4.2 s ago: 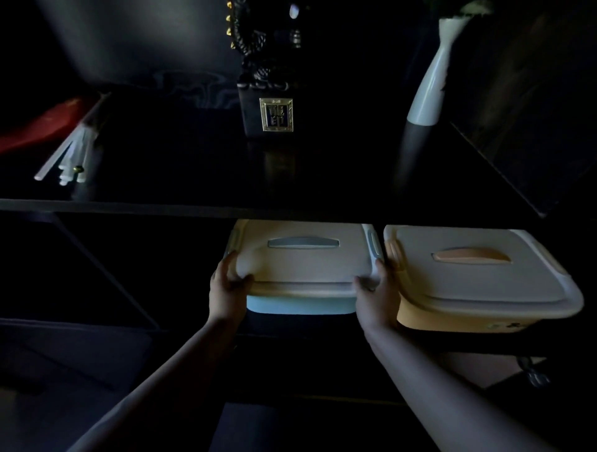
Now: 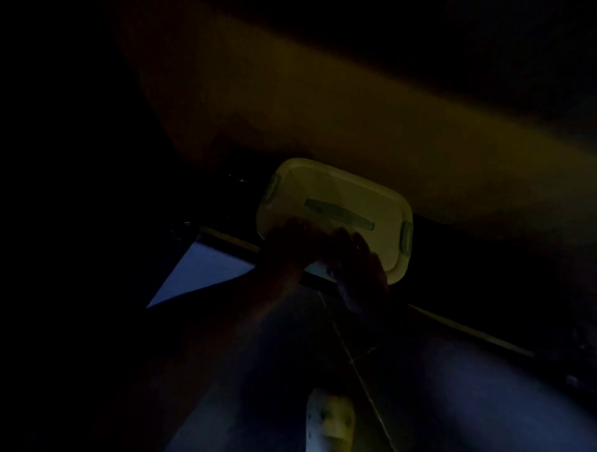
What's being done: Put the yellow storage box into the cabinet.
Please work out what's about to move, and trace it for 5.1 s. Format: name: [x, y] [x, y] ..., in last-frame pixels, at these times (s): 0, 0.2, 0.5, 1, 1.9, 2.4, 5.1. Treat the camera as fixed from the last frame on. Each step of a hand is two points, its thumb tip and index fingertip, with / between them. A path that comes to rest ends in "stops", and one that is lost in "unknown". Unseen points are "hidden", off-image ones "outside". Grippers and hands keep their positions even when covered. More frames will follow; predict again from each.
yellow storage box with white lid: hidden hidden outside outside outside outside [527, 280]

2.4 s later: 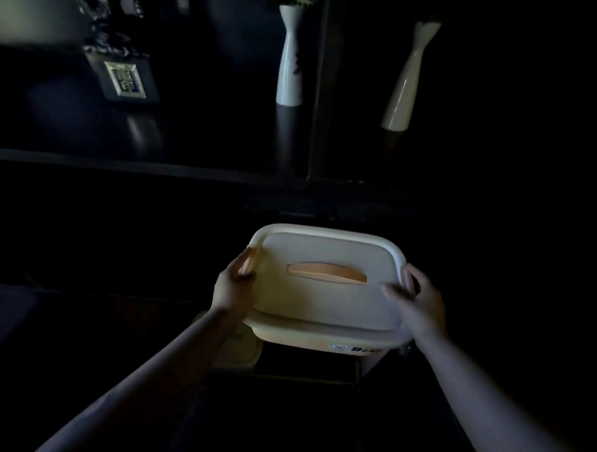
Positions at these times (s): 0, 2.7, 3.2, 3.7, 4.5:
yellow storage box with white lid: [326, 287] [302, 348] stops
dark cabinet door: [64, 393] [64, 393] [64, 393] [64, 393] [95, 393]
right hand: [383, 286]/[405, 266] [293, 381]/[292, 371] [208, 400]/[197, 382] outside outside

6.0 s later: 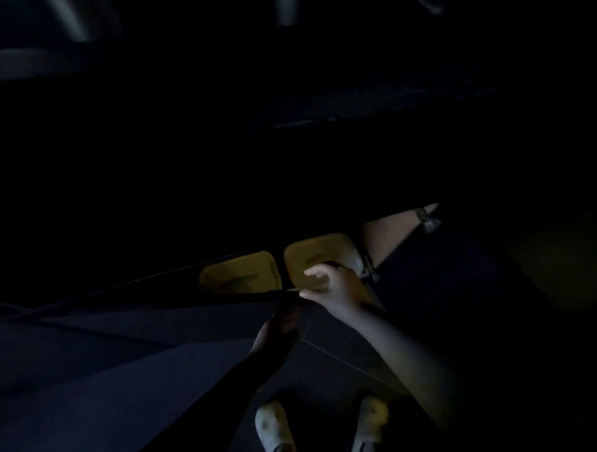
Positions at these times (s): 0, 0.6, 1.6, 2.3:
dark cabinet door: [163, 312] [178, 304] stops
dark cabinet door: [452, 284] [487, 294] [418, 306] [414, 245]
left hand: [299, 332]/[298, 313] [528, 363]/[537, 353] [405, 404]/[393, 360] [301, 284]/[298, 274]
right hand: [301, 295]/[305, 278] outside [403, 380]/[418, 345] [321, 290]/[331, 251]

